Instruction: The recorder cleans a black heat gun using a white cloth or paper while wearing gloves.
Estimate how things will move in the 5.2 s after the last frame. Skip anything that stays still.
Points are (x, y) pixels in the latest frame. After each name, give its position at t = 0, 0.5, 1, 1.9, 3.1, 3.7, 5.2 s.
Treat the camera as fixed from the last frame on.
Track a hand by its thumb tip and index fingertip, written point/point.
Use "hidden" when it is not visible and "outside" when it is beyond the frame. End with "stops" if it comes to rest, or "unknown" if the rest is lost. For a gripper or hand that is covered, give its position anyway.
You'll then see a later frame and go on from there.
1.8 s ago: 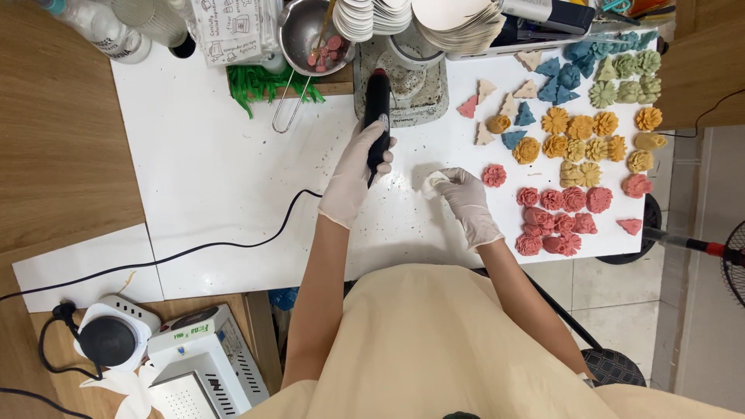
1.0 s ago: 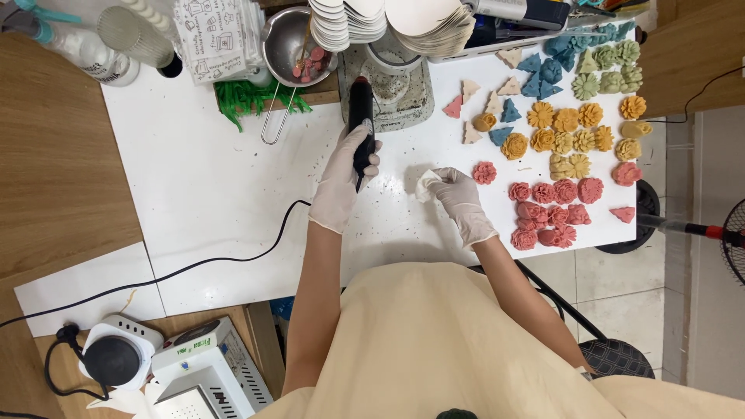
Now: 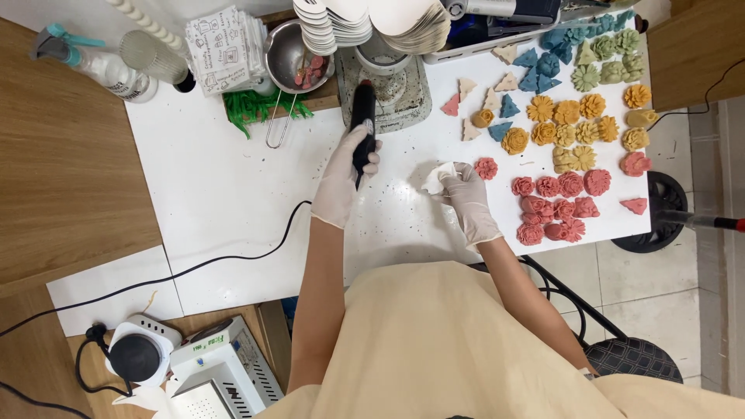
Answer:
black heat gun with red tip: (362, 132) (362, 125) (373, 130) (400, 139) (388, 129) (391, 143) (348, 126)
crumpled white tissue: (439, 179) (450, 188) (448, 191) (454, 182) (457, 180) (457, 181) (462, 188)
left hand: (363, 130)/(370, 124) (361, 115)/(369, 121) (370, 123)/(381, 127) (403, 138)/(404, 139) (388, 123)/(394, 125) (388, 141)/(390, 143) (346, 121)/(352, 126)
right hand: (442, 173)/(443, 169) (453, 182)/(451, 178) (451, 185)/(447, 182) (456, 176)/(454, 171) (457, 174)/(455, 169) (457, 174)/(455, 170) (464, 181)/(463, 176)

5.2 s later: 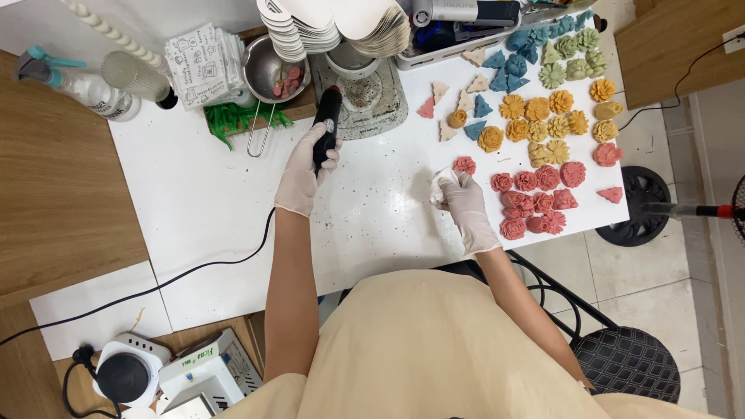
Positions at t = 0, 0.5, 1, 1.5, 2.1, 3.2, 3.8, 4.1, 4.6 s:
black heat gun with red tip: (325, 129) (341, 136) (340, 132) (370, 104) (393, 115) (358, 156) (346, 149) (345, 144) (339, 145)
crumpled white tissue: (441, 186) (441, 186) (441, 186) (446, 185) (461, 181) hidden hidden (394, 95) (404, 100)
left hand: (322, 124)/(330, 129) (336, 131)/(345, 134) (338, 122)/(344, 128) (381, 99)/(383, 106) (400, 116)/(398, 123) (353, 168)/(350, 155) (344, 162)/(341, 149) (342, 158)/(339, 144) (337, 158)/(333, 146)
right hand: (442, 180)/(442, 175) (441, 179)/(440, 176) (442, 180)/(441, 177) (447, 181)/(444, 177) (463, 176)/(460, 172) (401, 46)/(394, 36) (396, 83)/(386, 76) (400, 113)/(389, 105) (410, 89)/(401, 87)

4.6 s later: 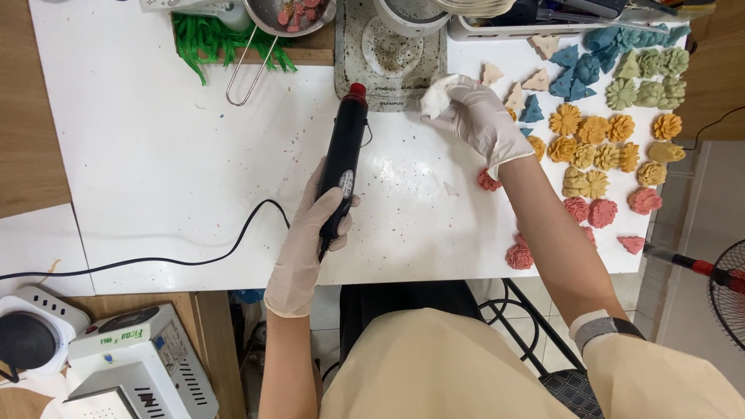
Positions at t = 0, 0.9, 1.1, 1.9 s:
crumpled white tissue: (436, 99) hidden hidden (457, 55)
right hand: (448, 87)/(438, 78) (395, 14)/(396, 12) (406, 39)/(406, 41) (460, 56)/(456, 53)

